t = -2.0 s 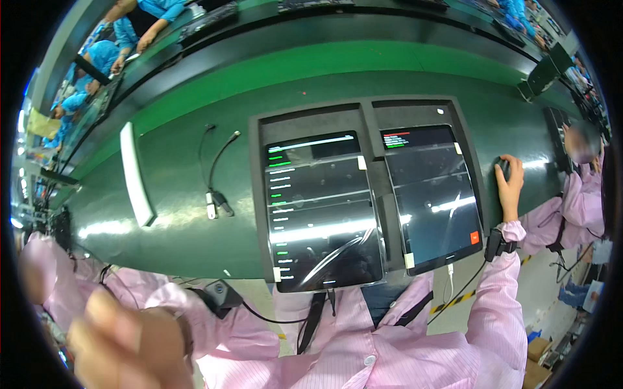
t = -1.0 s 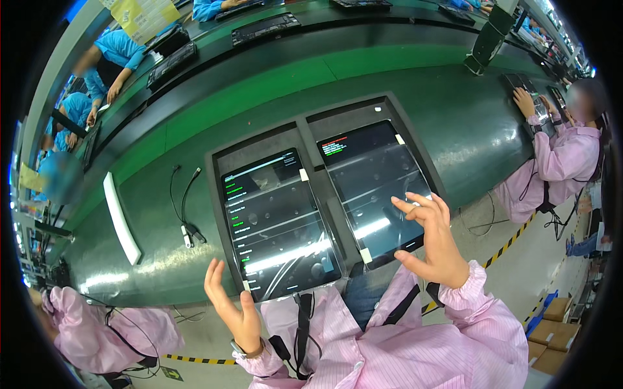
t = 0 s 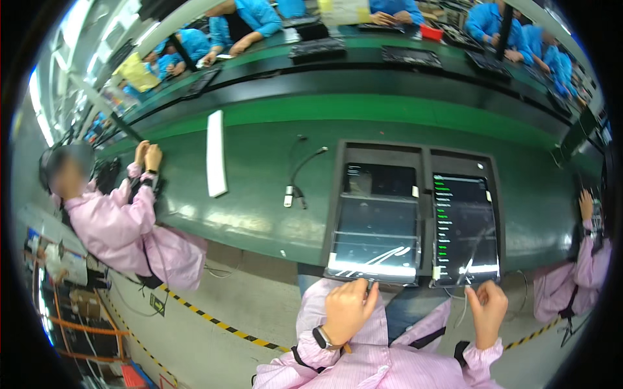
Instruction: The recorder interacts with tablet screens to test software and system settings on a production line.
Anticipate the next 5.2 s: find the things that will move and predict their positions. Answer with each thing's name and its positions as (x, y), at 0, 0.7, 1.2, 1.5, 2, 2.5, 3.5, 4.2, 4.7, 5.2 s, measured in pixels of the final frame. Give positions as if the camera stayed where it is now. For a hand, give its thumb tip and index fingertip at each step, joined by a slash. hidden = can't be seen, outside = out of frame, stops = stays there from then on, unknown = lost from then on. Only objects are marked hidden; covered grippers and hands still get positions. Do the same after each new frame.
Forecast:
short black adapter cable with silver end: (290, 177) (290, 177) (290, 177) (290, 177) (285, 186) (330, 258) (417, 293) (393, 313) (422, 309) (424, 309)
short black adapter cable with dark end: (296, 172) (296, 172) (296, 172) (296, 172) (297, 189) (333, 262) (428, 293) (403, 319) (436, 316) (432, 312)
long white charging cable: (458, 297) (420, 314) (432, 314) (517, 280) (503, 185) (511, 207) stops
left hand: (375, 284)/(363, 294) (379, 271)/(370, 278) (389, 316)/(385, 304) (294, 231)/(286, 226) (294, 196)/(285, 193) (328, 240)/(326, 235) (295, 349)/(286, 345) (270, 354)/(267, 349) (265, 344)/(264, 340) (240, 285)/(239, 290)
right hand: (469, 290)/(480, 295) (422, 274)/(423, 294) (432, 308)/(419, 308) (584, 280)/(584, 268) (500, 150)/(505, 142) (510, 259)/(499, 248) (410, 286)/(405, 311) (385, 318)/(384, 337) (425, 314)/(410, 319) (421, 309)/(418, 311)

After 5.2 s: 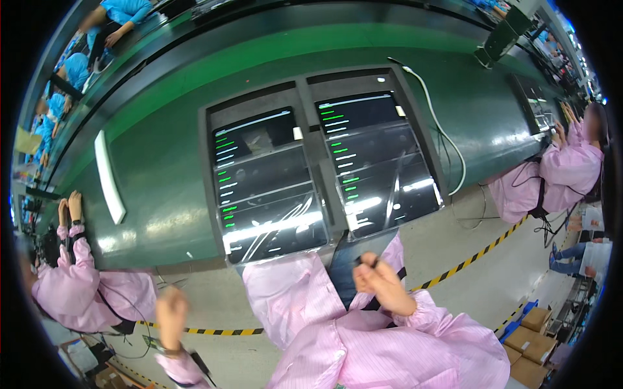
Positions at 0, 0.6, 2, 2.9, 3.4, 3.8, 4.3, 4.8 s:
short black adapter cable with silver end: (363, 265) (289, 272) (273, 267) stops
short black adapter cable with dark end: (374, 265) (301, 277) (351, 255) (404, 237) (407, 252) stops
left hand: (181, 297)/(183, 303) (244, 126)/(240, 114) (242, 108)/(236, 117) (346, 104)/(324, 100) (282, 145)/(290, 109) (230, 219)/(213, 184) (248, 268)/(222, 237) (242, 266)/(216, 235)
right hand: (361, 264)/(359, 267) (289, 273)/(284, 285) (352, 253)/(341, 253) (397, 226)/(401, 250) (419, 238)/(427, 237) (384, 208)/(398, 173) (382, 252)/(395, 232) (455, 170)/(454, 161)

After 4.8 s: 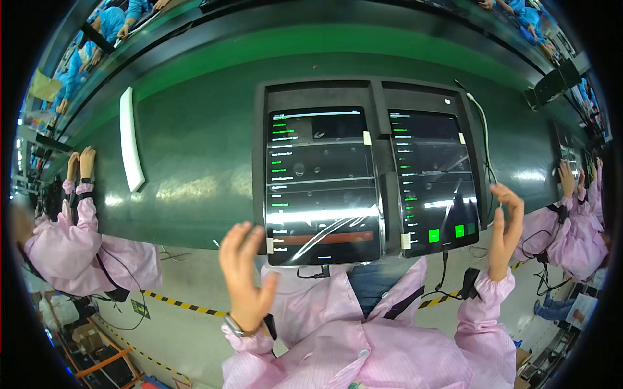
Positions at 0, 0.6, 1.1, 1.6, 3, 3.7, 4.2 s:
left hand: (281, 268)/(257, 230) (240, 197)/(226, 174) (237, 198)/(226, 175) unknown
right hand: (499, 208)/(499, 199) (482, 190)/(480, 176) (482, 190)/(479, 176) (482, 191)/(481, 176) (471, 261)/(459, 248) (482, 245)/(467, 238) (481, 211)/(478, 192)

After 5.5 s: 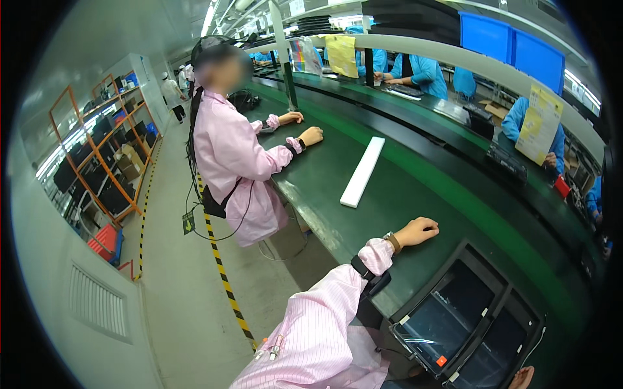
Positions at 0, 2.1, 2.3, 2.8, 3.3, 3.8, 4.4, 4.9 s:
short black adapter cable with silver end: (410, 351) (410, 351) (410, 351) (410, 351) (410, 351) (410, 351) (397, 356) (366, 375)
short black adapter cable with dark end: outside outside outside outside outside outside outside (366, 385)
right hand: (528, 371)/(524, 369) (530, 370)/(525, 368) (530, 370)/(524, 369) (529, 369)/(525, 368) (526, 368)/(524, 368) outside outside outside

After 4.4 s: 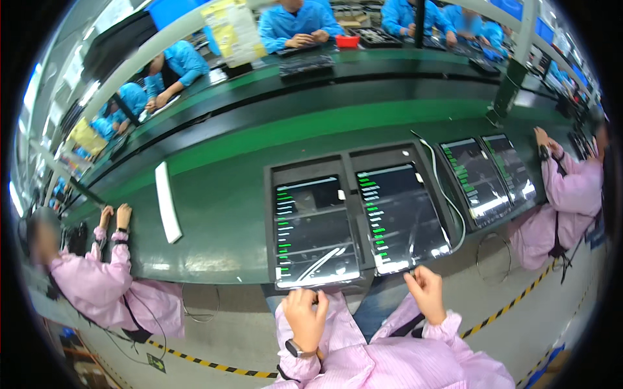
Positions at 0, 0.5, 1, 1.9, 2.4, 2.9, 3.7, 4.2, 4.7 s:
black foam tray with two tablets: (357, 216) (357, 216) (340, 211) (133, 208) stops
tray with two tablets: (492, 177) (492, 177) (492, 177) (492, 177) (492, 177) (484, 178) (486, 181) (397, 207) (357, 221)
short black adapter cable with silver end: (313, 300) (303, 340) (162, 282) (263, 267) (397, 187) (412, 199) (406, 187) (294, 211) hidden
short black adapter cable with dark end: (415, 279) (317, 345) (169, 285) (264, 272) (397, 196) (410, 204) (402, 196) (297, 217) hidden
long white charging cable: (437, 183) (437, 183) (437, 183) (432, 155) (436, 171) (516, 301) (501, 226) (444, 255) (359, 265)
left hand: (320, 294)/(314, 301) (288, 315)/(299, 315) (159, 264)/(175, 273) (275, 248)/(270, 269) (411, 144)/(410, 158) (432, 169)/(420, 170) (427, 147)/(424, 145) (302, 161)/(301, 163) (252, 192)/(231, 160)
right hand: (405, 277)/(414, 286) (451, 249)/(446, 243) (448, 230)/(444, 224) (420, 174)/(433, 164) (423, 189)/(426, 185) (506, 298)/(490, 302) (506, 213)/(498, 212) (407, 269)/(401, 268) (362, 294)/(353, 299)

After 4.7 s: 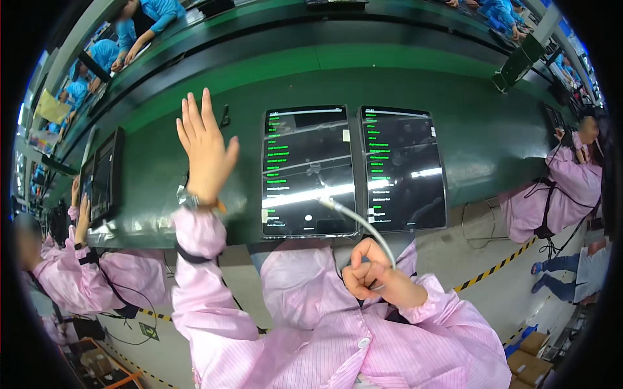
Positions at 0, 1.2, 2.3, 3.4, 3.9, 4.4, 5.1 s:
long white charging cable: (372, 231) (478, 283) (345, 265) (391, 278) (382, 278) stops
left hand: (231, 135)/(205, 96) (163, 329)/(184, 336) (343, 307)/(345, 287) (326, 273)/(330, 273) (305, 265)/(314, 278) (322, 269)/(330, 281) (269, 296)/(288, 305)
right hand: (370, 264)/(357, 268) (495, 270)/(480, 276) (322, 309)/(316, 306) (416, 258)/(379, 260) (419, 253)/(396, 279) (397, 267)/(379, 288) (374, 284)/(360, 301)

